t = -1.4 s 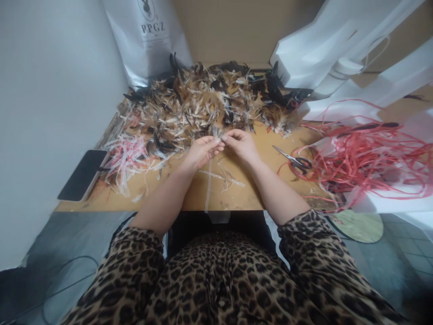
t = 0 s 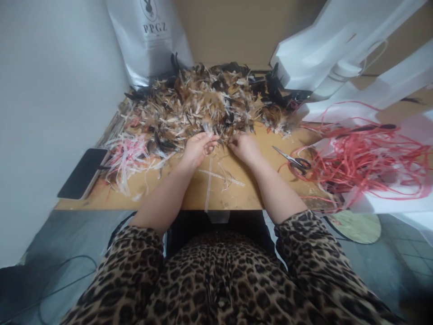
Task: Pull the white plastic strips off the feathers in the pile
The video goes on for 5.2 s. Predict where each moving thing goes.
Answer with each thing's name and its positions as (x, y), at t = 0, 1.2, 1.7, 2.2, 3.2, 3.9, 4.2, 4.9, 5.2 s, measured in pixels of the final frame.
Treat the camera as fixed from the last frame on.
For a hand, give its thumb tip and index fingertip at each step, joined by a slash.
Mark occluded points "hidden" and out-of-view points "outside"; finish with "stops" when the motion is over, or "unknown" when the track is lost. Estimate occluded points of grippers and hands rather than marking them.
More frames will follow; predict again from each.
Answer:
left hand: (214, 133)/(212, 136) (221, 141)/(221, 141) (222, 141)/(220, 143) (222, 143)/(223, 143) (218, 138)/(216, 140) (220, 142)/(220, 141) (220, 142)/(220, 142) (221, 142)/(222, 142) (223, 143)/(223, 144)
right hand: (231, 144)/(229, 145) (221, 136)/(224, 137) (222, 135)/(227, 138) (220, 137)/(225, 139) (240, 142)/(239, 145) (223, 136)/(226, 136) (221, 137)/(224, 137) stops

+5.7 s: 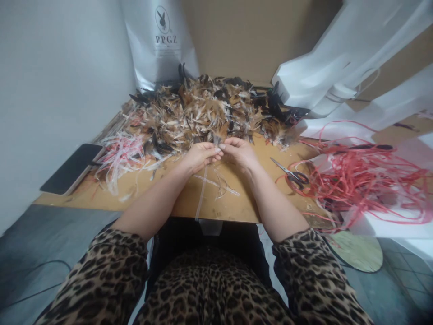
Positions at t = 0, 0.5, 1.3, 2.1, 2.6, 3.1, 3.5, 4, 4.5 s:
brown feather with grey fluff: hidden hidden (234, 145) (228, 155) (228, 153) (230, 152) (231, 148) (224, 141) hidden
right hand: (219, 145)/(223, 144) (217, 145)/(222, 145) (236, 151)/(235, 151) (234, 159)/(235, 156) (236, 157)/(235, 153) (235, 153)/(236, 151) (236, 140)/(236, 138) (219, 144)/(224, 146) (220, 144)/(225, 145)

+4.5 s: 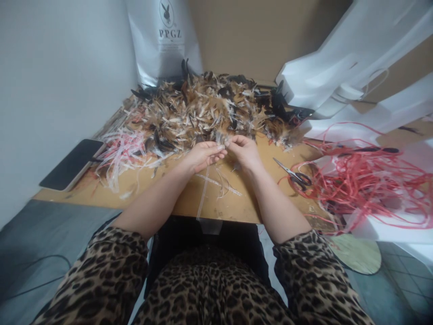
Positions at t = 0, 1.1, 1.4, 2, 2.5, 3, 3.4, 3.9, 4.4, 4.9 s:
brown feather with grey fluff: hidden (237, 163) (236, 156) (233, 148) (239, 138) (230, 138) (232, 136) (228, 138) hidden hidden
right hand: (224, 142)/(228, 144) (246, 168)/(242, 163) (246, 158)/(244, 159) (243, 148)/(242, 148) (245, 139)/(244, 135) (226, 143)/(231, 147) (228, 141)/(232, 144) (222, 145)/(227, 146) stops

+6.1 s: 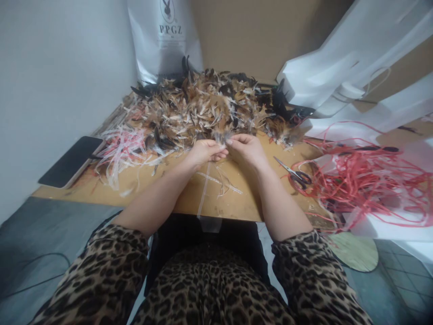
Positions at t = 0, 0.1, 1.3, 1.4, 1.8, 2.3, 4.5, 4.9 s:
bunch of brown feathers: (222, 133) (222, 134) (226, 138) (223, 133) (213, 123) (215, 124) stops
left hand: (226, 146)/(226, 149) (227, 148)/(226, 152) (227, 152)/(226, 156) (226, 145)/(225, 150) (216, 132)/(216, 135) (220, 136)/(218, 138) (220, 141)/(223, 141) (222, 141)/(223, 141)
right hand: (227, 140)/(228, 143) (225, 142)/(228, 145) (222, 146)/(229, 150) (228, 140)/(231, 144) (240, 143)/(237, 143) (236, 139)/(233, 139) (229, 136)/(229, 139) (228, 137)/(233, 141)

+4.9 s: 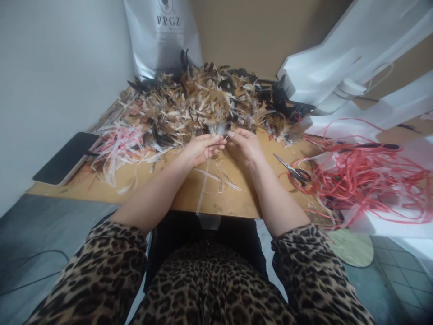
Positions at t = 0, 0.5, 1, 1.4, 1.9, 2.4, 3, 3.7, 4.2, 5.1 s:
small brown feather: hidden hidden hidden (225, 152) (226, 143) (224, 133) hidden hidden hidden hidden
left hand: (221, 138)/(222, 138) (222, 140)/(223, 141) (221, 137)/(221, 139) (217, 133)/(218, 136) (217, 134)/(218, 136) (220, 139)/(223, 138) (222, 139)/(223, 140) (220, 136)/(219, 139) (224, 141)/(221, 145) (215, 130)/(215, 133)

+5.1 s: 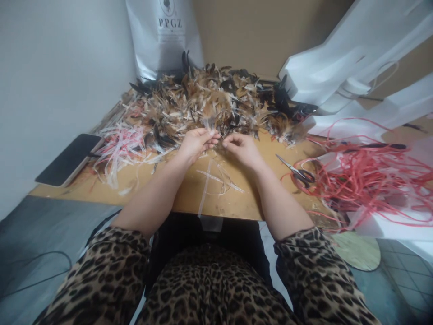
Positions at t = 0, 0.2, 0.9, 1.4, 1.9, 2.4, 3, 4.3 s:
bunch of brown feathers: (211, 119) (214, 123) (216, 124) (219, 128) (221, 129) (213, 121) stops
small brown feather: (222, 146) (229, 141) (229, 136) hidden hidden hidden hidden hidden
left hand: (217, 131)/(217, 134) (219, 136)/(220, 138) (220, 138)/(222, 139) (222, 141)/(224, 143) (224, 144)/(225, 148) (218, 133)/(219, 136) (219, 133)/(218, 135) (218, 137)/(220, 136)
right hand: (222, 144)/(223, 146) (234, 132)/(236, 134) (227, 133)/(230, 136) (225, 136)/(232, 141) (224, 138)/(231, 142) (231, 144)/(233, 148) (239, 147)/(238, 147) (240, 146)/(241, 146)

